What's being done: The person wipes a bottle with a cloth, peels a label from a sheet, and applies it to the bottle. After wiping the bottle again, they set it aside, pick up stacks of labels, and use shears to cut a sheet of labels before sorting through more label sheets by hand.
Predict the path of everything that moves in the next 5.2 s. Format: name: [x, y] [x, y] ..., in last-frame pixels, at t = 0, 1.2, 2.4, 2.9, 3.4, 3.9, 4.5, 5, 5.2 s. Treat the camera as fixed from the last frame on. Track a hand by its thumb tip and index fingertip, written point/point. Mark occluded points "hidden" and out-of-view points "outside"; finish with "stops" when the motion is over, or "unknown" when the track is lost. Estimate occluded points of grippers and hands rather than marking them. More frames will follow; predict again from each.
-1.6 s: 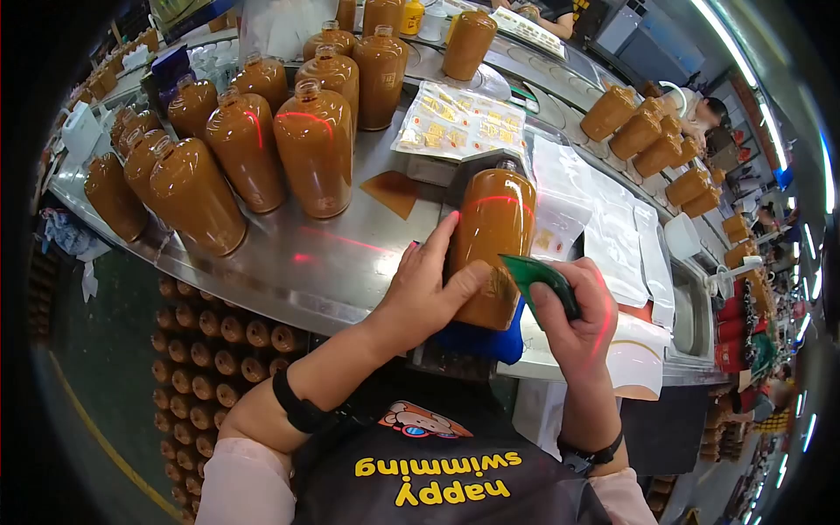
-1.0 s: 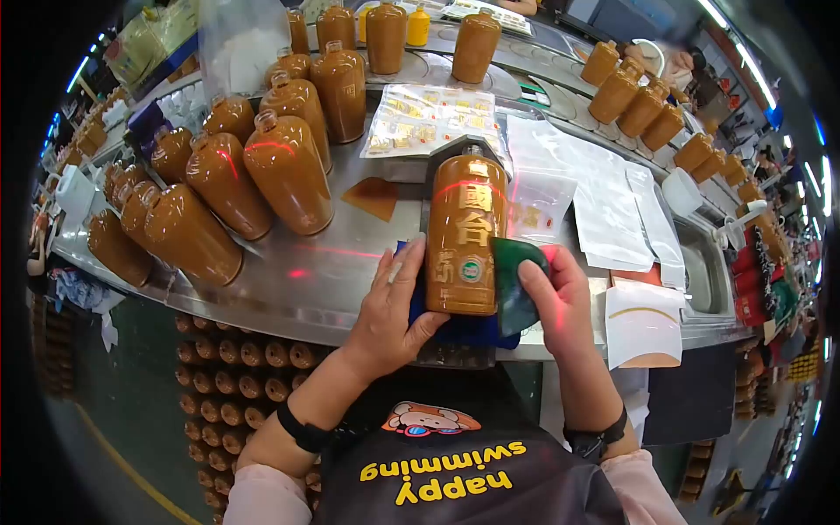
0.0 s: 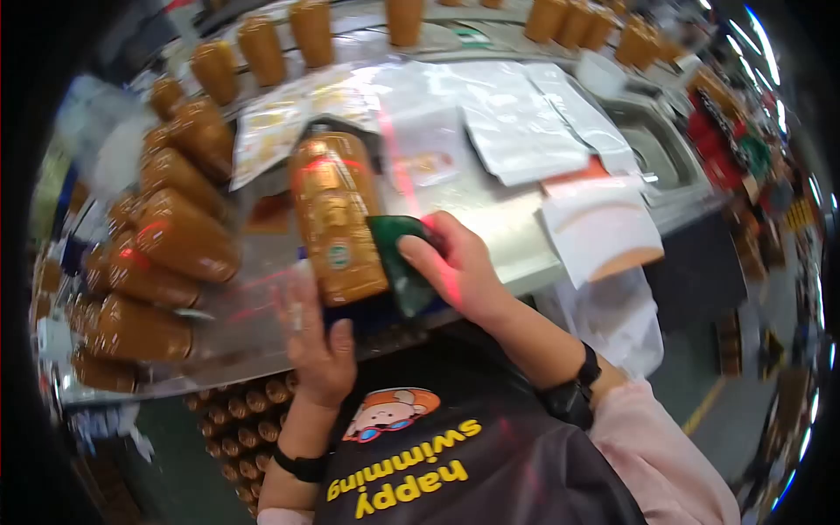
brown ceramic bottle with gold lettering: [337, 217] [353, 220] [331, 222] [306, 234] [320, 224] [321, 224] [321, 222] [323, 223] [316, 225]
thin gold label strip: hidden [570, 204] [468, 247] [350, 315] [336, 304] [342, 298] stops
left hand: [343, 316]/[307, 273] [352, 300]/[297, 256] [361, 313]/[306, 258] [331, 321]/[305, 268] [311, 298]/[304, 294] [325, 291]/[302, 266] [332, 286]/[300, 261] [327, 288]/[302, 259] [304, 297]/[289, 274]
right hand: [402, 246]/[412, 243] [580, 193]/[581, 185] [508, 241]/[513, 243] [395, 303]/[400, 299] [373, 287]/[385, 282] [379, 286]/[393, 281] stops

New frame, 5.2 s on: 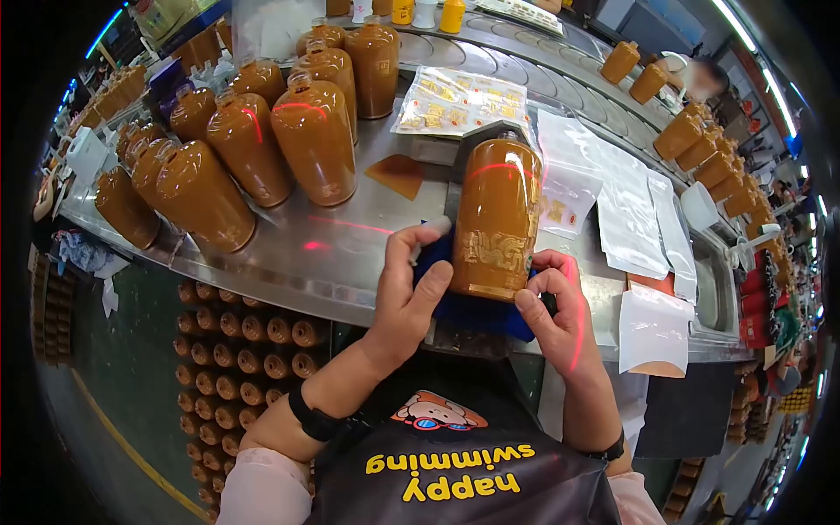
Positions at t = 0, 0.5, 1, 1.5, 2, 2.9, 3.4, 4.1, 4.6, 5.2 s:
brown ceramic bottle with gold lettering: [496, 218] [498, 217] [500, 219] [497, 216] [509, 220] [517, 218] stops
thin gold label strip: [491, 293] [497, 293] [500, 293] [499, 292] [516, 298] [540, 304] [534, 303] [529, 299] [531, 298] [536, 301]
left hand: [450, 272]/[437, 242] [476, 276]/[452, 238] [479, 278]/[456, 239] [470, 316]/[471, 315] [478, 321]/[494, 319] [496, 323]/[517, 322] [483, 322]/[502, 324] [481, 319]/[494, 316] [477, 317]/[491, 318] [482, 318]/[499, 324]
right hand: [517, 298]/[529, 299] [517, 297]/[530, 300] [515, 296]/[531, 299] [509, 297]/[530, 298] [526, 315]/[537, 310] [564, 319]/[562, 326] [567, 316]/[566, 325] [563, 312]/[564, 315] stops

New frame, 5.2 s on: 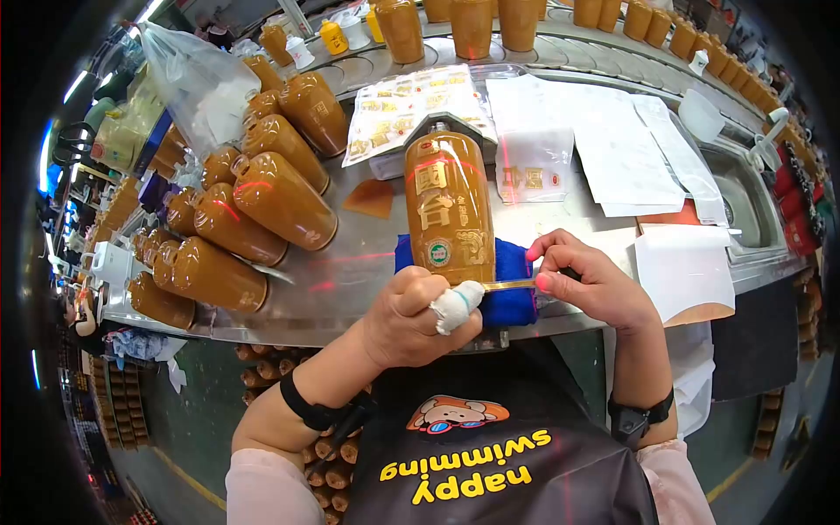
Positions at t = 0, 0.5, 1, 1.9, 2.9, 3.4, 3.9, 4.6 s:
left hand: [456, 316]/[469, 319] [457, 315]/[472, 322] [463, 313]/[481, 318] [447, 316]/[463, 317] [457, 318]/[467, 315] [465, 318]/[478, 319] [466, 320]/[482, 318] [468, 305]/[492, 296]
right hand: [538, 284]/[549, 290] [532, 285]/[539, 292] [530, 283]/[534, 285] [519, 283]/[532, 290] [519, 288]/[536, 287] [512, 289]/[529, 287] [506, 290]/[521, 285] [522, 282]/[523, 270]

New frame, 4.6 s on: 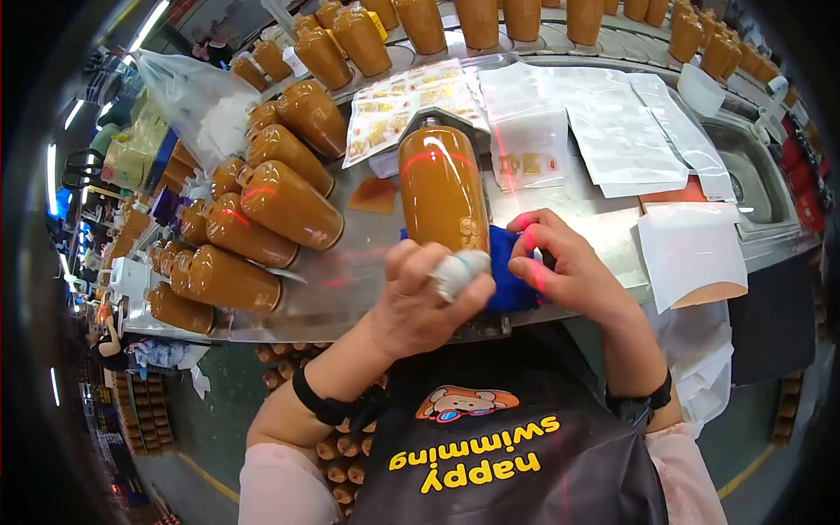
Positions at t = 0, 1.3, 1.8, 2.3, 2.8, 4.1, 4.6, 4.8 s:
brown ceramic bottle with gold lettering: [442, 199] [444, 202] [449, 201] [448, 201] [443, 205] [442, 210] [422, 207] [422, 207]
green plastic scraper: hidden [476, 284] [484, 280] [490, 281] [502, 280] hidden hidden hidden
left hand: [465, 293]/[485, 282] [435, 302]/[424, 271] [441, 296]/[404, 240] [463, 282]/[427, 215] [461, 281]/[412, 217] [446, 283]/[402, 225] [442, 281]/[405, 217] [595, 204]/[589, 202]
right hand: [516, 267]/[517, 255] [471, 257]/[476, 245] [478, 252]/[483, 241] [481, 256]/[487, 247] [505, 255]/[507, 243] [618, 182]/[619, 173] [699, 165]/[691, 153] [664, 160]/[652, 149]

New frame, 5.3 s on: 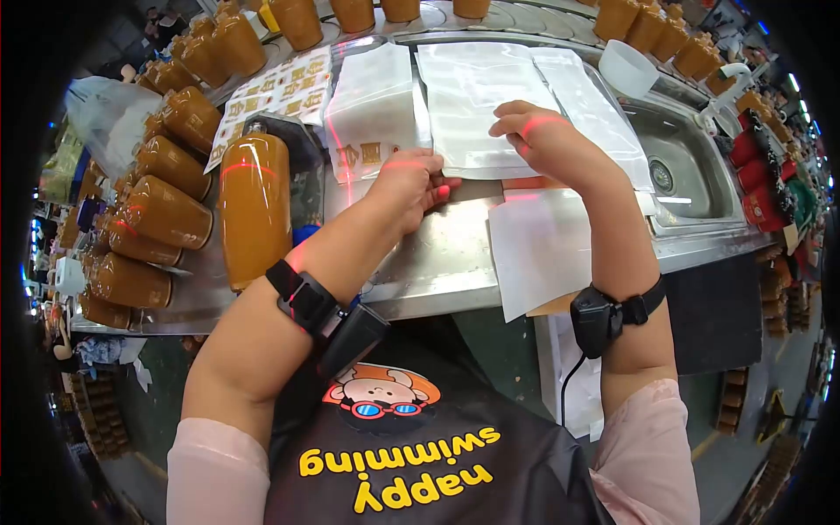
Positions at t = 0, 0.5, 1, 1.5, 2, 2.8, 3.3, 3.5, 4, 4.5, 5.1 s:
wide white cover sheet: [480, 105] [481, 94] [479, 92] [476, 91] [475, 91] [478, 100] [478, 94] [478, 93] [476, 92] [476, 89] [506, 67]
left hand: [442, 159]/[448, 159] [441, 149]/[445, 152] [445, 147]/[449, 151] [450, 141]/[453, 149] [441, 154]/[442, 162] [433, 152]/[425, 156] [454, 149]/[452, 154] [456, 144]/[454, 152] [454, 144]/[455, 152] [463, 151]/[455, 159] [481, 58]/[472, 55]
right hand: [520, 139]/[500, 135] [470, 156]/[469, 151] [470, 154]/[468, 148] [469, 150]/[466, 144] [486, 108]/[482, 108] [496, 148]/[494, 142] [472, 157]/[470, 151] [471, 150]/[472, 146] [472, 147]/[471, 146] [475, 140]/[473, 142] [543, 55]/[545, 56]

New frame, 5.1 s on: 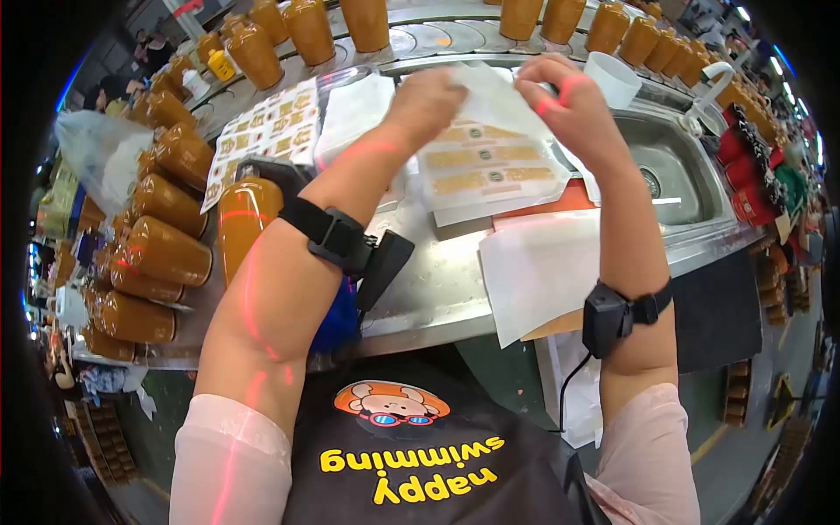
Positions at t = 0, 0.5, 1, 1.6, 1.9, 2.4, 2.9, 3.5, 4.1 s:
green plastic scraper: hidden hidden [642, 320] [633, 387] [647, 336] [658, 198] [649, 183] hidden hidden
wide white cover sheet: [488, 98] [456, 82] [653, 206] [637, 350] hidden hidden hidden hidden hidden
narrow white cover sheet: [581, 168] [581, 168] [581, 168] [581, 168] [581, 168] [646, 129] [636, 117] [629, 95] [625, 105]
sheet of gold labels with green seals: [488, 164] [488, 164] [488, 164] [504, 127] [543, 141] [556, 115] stops
left hand: [463, 90]/[455, 86] [431, 96]/[432, 93] [623, 300]/[653, 281] [470, 145]/[458, 149] [566, 186]/[551, 178] [616, 184]/[613, 174] [618, 170]/[611, 166] [597, 124]/[593, 127] [589, 153]/[580, 152]
right hand: [524, 86]/[526, 86] [604, 192]/[604, 185] [685, 282]/[686, 251] [657, 374]/[661, 367] [664, 236]/[664, 214] [636, 191]/[634, 193] [632, 179]/[633, 181] [622, 150]/[627, 125] [629, 146]/[634, 141]

